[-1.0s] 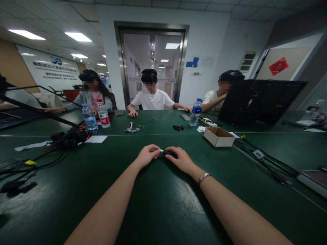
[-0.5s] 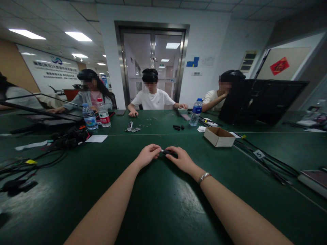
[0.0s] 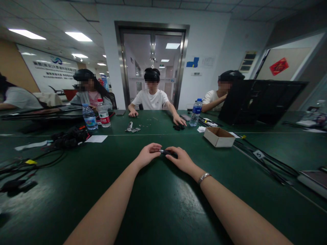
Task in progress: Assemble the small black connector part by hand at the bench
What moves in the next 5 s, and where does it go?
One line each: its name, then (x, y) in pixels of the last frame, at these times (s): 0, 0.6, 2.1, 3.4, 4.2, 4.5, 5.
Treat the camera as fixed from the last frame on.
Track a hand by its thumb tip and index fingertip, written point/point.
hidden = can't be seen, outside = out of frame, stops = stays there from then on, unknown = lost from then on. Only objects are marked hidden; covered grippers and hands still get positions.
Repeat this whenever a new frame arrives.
left hand: (162, 154)/(161, 148) (162, 152)/(161, 151) (162, 148)/(158, 156) (162, 152)/(160, 151) (162, 154)/(161, 147) (161, 150)/(160, 152) (161, 147)/(156, 157)

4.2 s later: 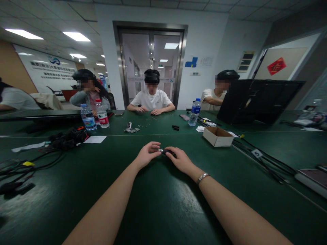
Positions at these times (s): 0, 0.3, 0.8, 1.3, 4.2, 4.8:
small black connector body: (168, 152) (168, 153) (167, 155) (166, 152) (161, 163) (168, 158)
left hand: (161, 153)/(160, 147) (160, 150)/(159, 152) (160, 147)/(156, 157) (161, 147)/(161, 147) (61, 173)/(63, 174) (167, 158)/(169, 157)
right hand: (167, 153)/(164, 150) (167, 154)/(164, 151) (165, 160)/(162, 153) (163, 156)/(164, 149) (155, 164)/(152, 158) (167, 159)/(160, 154)

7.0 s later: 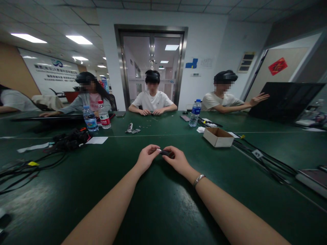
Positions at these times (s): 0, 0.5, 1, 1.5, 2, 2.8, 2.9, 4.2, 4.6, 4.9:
left hand: (160, 151)/(160, 149) (160, 153)/(159, 149) (160, 151)/(158, 146) (159, 148)/(158, 149) (158, 147)/(159, 151) (160, 150)/(159, 149) (160, 151)/(160, 148) (160, 148)/(157, 157) (161, 151)/(160, 153) (160, 148)/(157, 159)

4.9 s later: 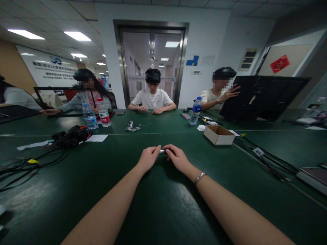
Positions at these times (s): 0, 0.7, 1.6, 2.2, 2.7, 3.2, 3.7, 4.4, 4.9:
left hand: (161, 146)/(158, 157) (161, 148)/(160, 150) (163, 152)/(160, 149) (160, 145)/(160, 146) (162, 149)/(162, 147) (161, 147)/(159, 153) (161, 149)/(160, 147) (162, 149)/(159, 157) (115, 181)/(118, 174)
right hand: (166, 150)/(163, 150) (167, 150)/(164, 148) (166, 148)/(164, 150) (167, 147)/(165, 152) (168, 147)/(165, 151) (167, 148)/(164, 150) (168, 147)/(165, 148) (162, 158)/(161, 154) (229, 175)/(226, 174)

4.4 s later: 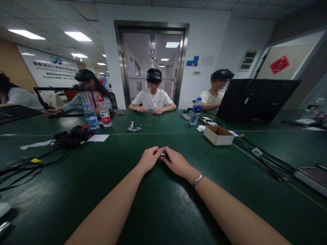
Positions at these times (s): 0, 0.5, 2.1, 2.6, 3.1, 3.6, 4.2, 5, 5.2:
small black connector body: (166, 156) hidden hidden hidden hidden (159, 154) (160, 151) (162, 148) (162, 148)
small silver connector sleeve: (162, 154) hidden hidden hidden hidden hidden hidden (156, 145) (156, 146)
left hand: (163, 149)/(160, 157) (118, 180)/(120, 173) unknown
right hand: (163, 158)/(162, 154) (228, 174)/(226, 174) unknown

